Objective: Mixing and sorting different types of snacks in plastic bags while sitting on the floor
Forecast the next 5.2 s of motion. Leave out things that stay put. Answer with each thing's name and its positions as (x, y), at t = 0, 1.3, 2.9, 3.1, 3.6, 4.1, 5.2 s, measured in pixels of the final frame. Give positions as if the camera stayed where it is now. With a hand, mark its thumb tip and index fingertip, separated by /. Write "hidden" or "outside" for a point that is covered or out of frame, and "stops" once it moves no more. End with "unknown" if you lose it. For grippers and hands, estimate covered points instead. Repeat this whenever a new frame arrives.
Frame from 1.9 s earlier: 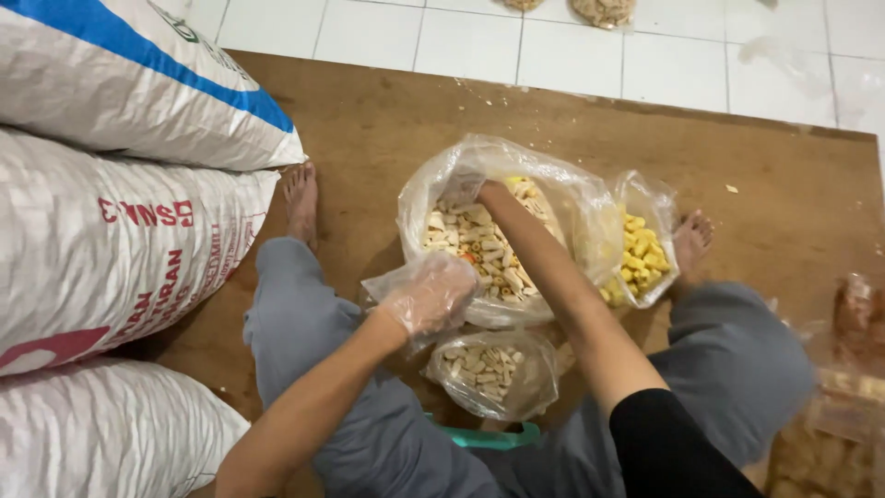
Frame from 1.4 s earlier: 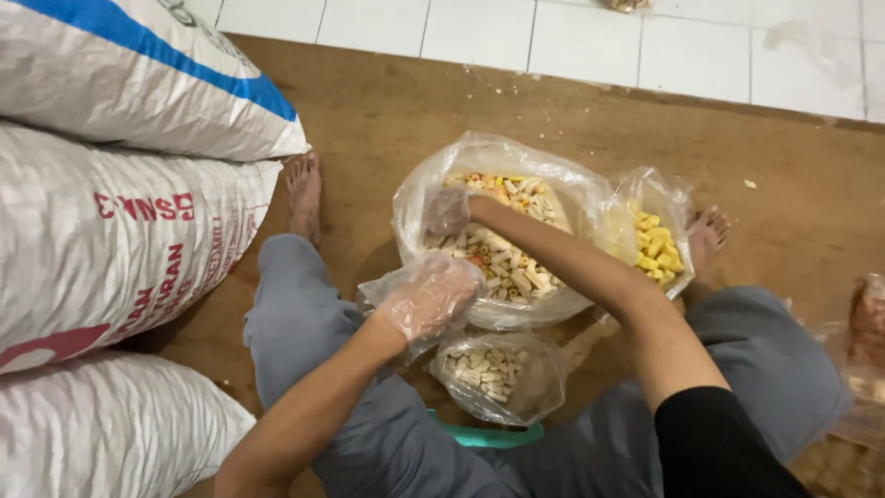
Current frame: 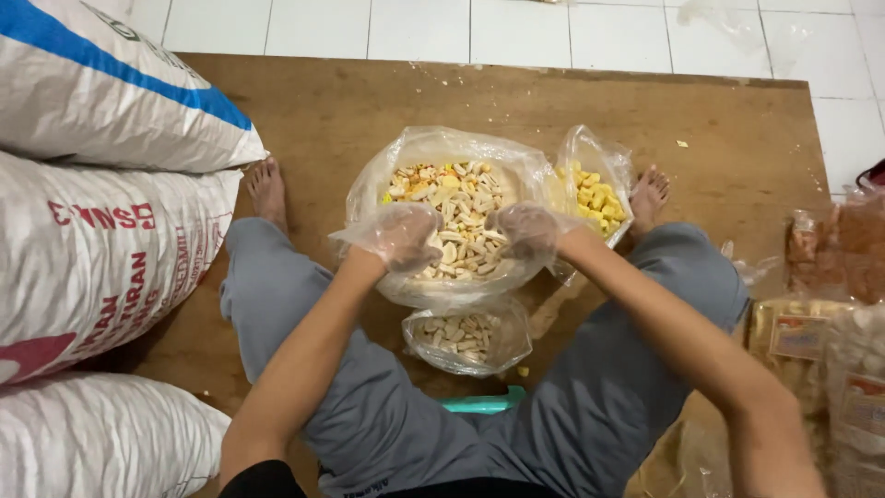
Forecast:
left hand: (449, 259)/(437, 239) (390, 236)/(391, 239) (388, 175)/(392, 183) (384, 184)/(384, 198) (375, 158)/(385, 173) (385, 164)/(367, 165) (410, 211)/(395, 212)
right hand: (494, 259)/(501, 237) (525, 251)/(505, 243) (508, 148)/(519, 151) (520, 162)/(523, 167) (526, 241)/(547, 231) (513, 249)/(512, 248) (545, 222)/(535, 234)

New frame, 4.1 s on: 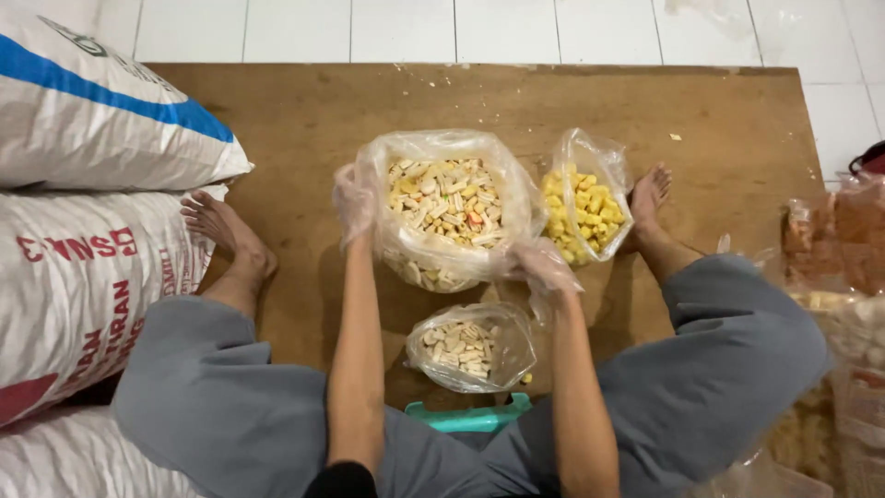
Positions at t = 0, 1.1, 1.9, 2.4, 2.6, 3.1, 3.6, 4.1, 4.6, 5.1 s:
left hand: (370, 167)/(352, 169) (397, 216)/(383, 217) (466, 222)/(456, 197) (472, 248)/(467, 247) (478, 242)/(469, 245) (467, 281)/(447, 270) (463, 245)/(454, 242) (464, 266)/(461, 272) (438, 257)/(429, 248) (458, 254)/(449, 247)
right hand: (505, 250)/(504, 249) (537, 222)/(527, 235) (487, 254)/(504, 237) (476, 226)/(482, 228) (479, 234)/(487, 233) (499, 290)/(487, 278) (474, 240)/(479, 242) (469, 270)/(477, 266) (484, 280)/(474, 267) (466, 249)/(463, 237)

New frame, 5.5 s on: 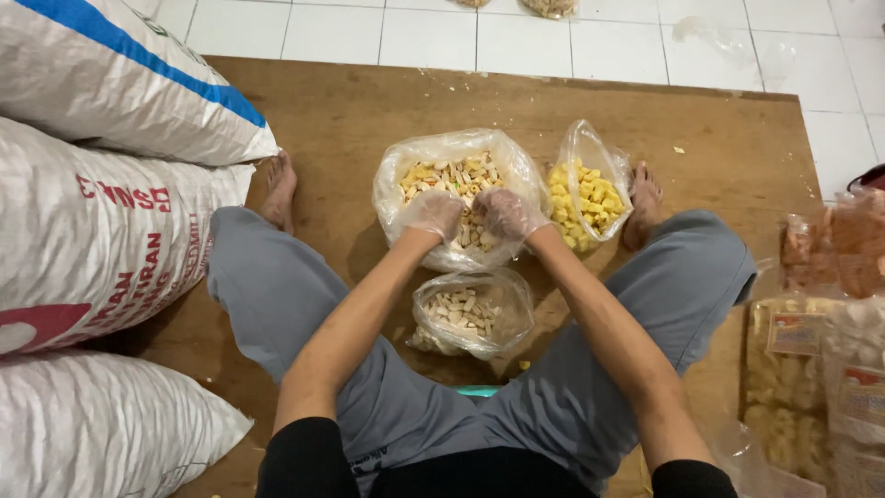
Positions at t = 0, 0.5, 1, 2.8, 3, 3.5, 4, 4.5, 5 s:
left hand: (455, 223)/(451, 223) (458, 226)/(448, 224) (450, 272)/(441, 257) (462, 241)/(454, 237) (461, 237)/(452, 236) (471, 228)/(464, 229) (472, 234)/(469, 231) (475, 242)/(472, 241) (468, 241)/(463, 246)
right hand: (480, 226)/(478, 214) (461, 235)/(470, 225) (475, 281)/(478, 274) (493, 258)/(493, 255) (489, 235)/(495, 240) (480, 233)/(489, 238) (482, 220)/(479, 212) (477, 228)/(481, 236) (491, 237)/(495, 238)

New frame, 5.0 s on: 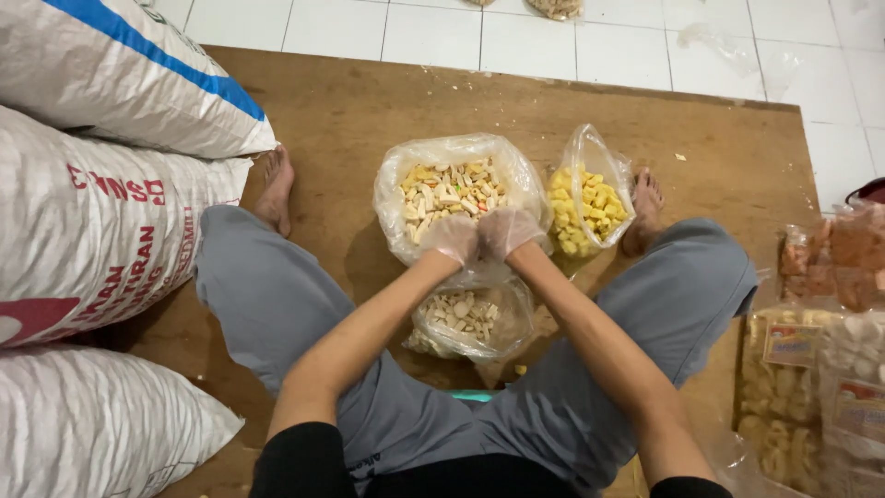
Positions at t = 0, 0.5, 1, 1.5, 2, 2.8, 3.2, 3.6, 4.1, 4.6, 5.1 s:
left hand: (469, 241)/(464, 246) (472, 229)/(464, 232) (468, 281)/(460, 275) (450, 231)/(445, 228) (448, 218)/(444, 221) (478, 238)/(470, 239) (466, 233)/(446, 220) (460, 231)/(451, 224) (467, 227)/(457, 226) (480, 308)/(475, 289) (449, 236)/(444, 230)
right hand: (492, 238)/(496, 239) (481, 237)/(486, 232) (484, 286)/(481, 282) (479, 237)/(484, 233) (467, 224)/(472, 224) (483, 260)/(486, 252) (487, 251)/(485, 247) (471, 241)/(475, 236) (463, 234)/(471, 224) (502, 292)/(509, 281) (466, 249)/(477, 248)

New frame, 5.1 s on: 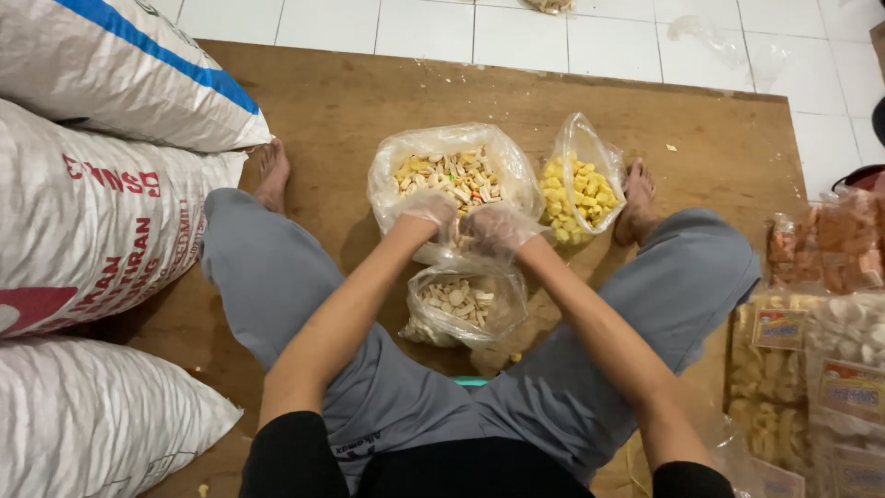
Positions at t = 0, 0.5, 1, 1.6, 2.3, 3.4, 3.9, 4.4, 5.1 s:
left hand: (446, 233)/(441, 228) (455, 233)/(449, 234) (462, 237)/(455, 233) (457, 231)/(450, 229) (448, 240)/(442, 240) (467, 223)/(458, 224) (445, 245)/(438, 239) (459, 238)/(452, 238) (459, 217)/(454, 222)
right hand: (463, 245)/(474, 244) (452, 246)/(463, 242) (463, 244)/(474, 238) (465, 244)/(476, 235) (468, 266)/(471, 252) (471, 222)/(478, 215) (478, 255)/(475, 249) (472, 237)/(469, 227) (461, 231)/(465, 220)

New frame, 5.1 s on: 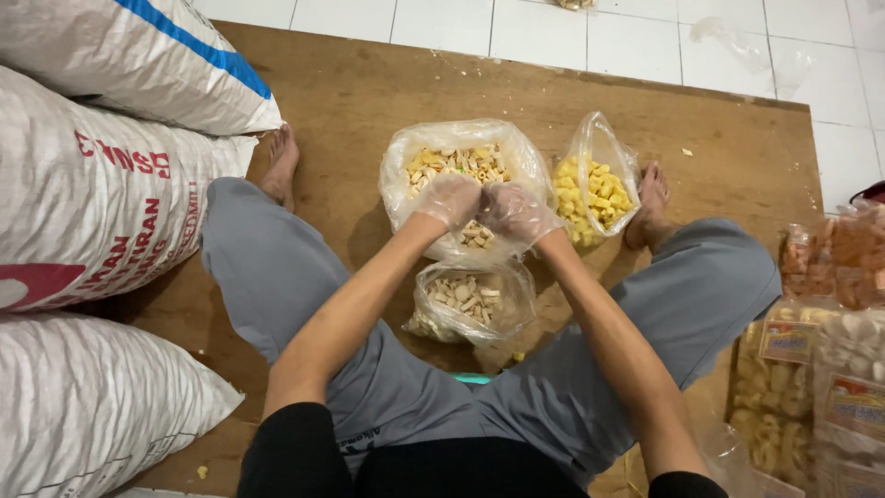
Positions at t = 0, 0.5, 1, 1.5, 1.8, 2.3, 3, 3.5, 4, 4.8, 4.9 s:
left hand: (473, 206)/(468, 212) (475, 246)/(469, 246) (442, 211)/(437, 213) (467, 204)/(459, 200) (455, 222)/(445, 219) (458, 218)/(450, 217) (475, 194)/(467, 191) (473, 239)/(464, 230) (451, 229)/(444, 220) (465, 224)/(459, 218) (469, 219)/(460, 216)
right hand: (475, 220)/(479, 209) (493, 276)/(480, 247) (480, 226)/(480, 216) (465, 215)/(470, 205) (464, 260)/(471, 248) (466, 227)/(474, 225) (477, 204)/(483, 198) (483, 235)/(484, 223) (474, 243)/(486, 230) (458, 225)/(466, 216) (465, 220)/(473, 211)

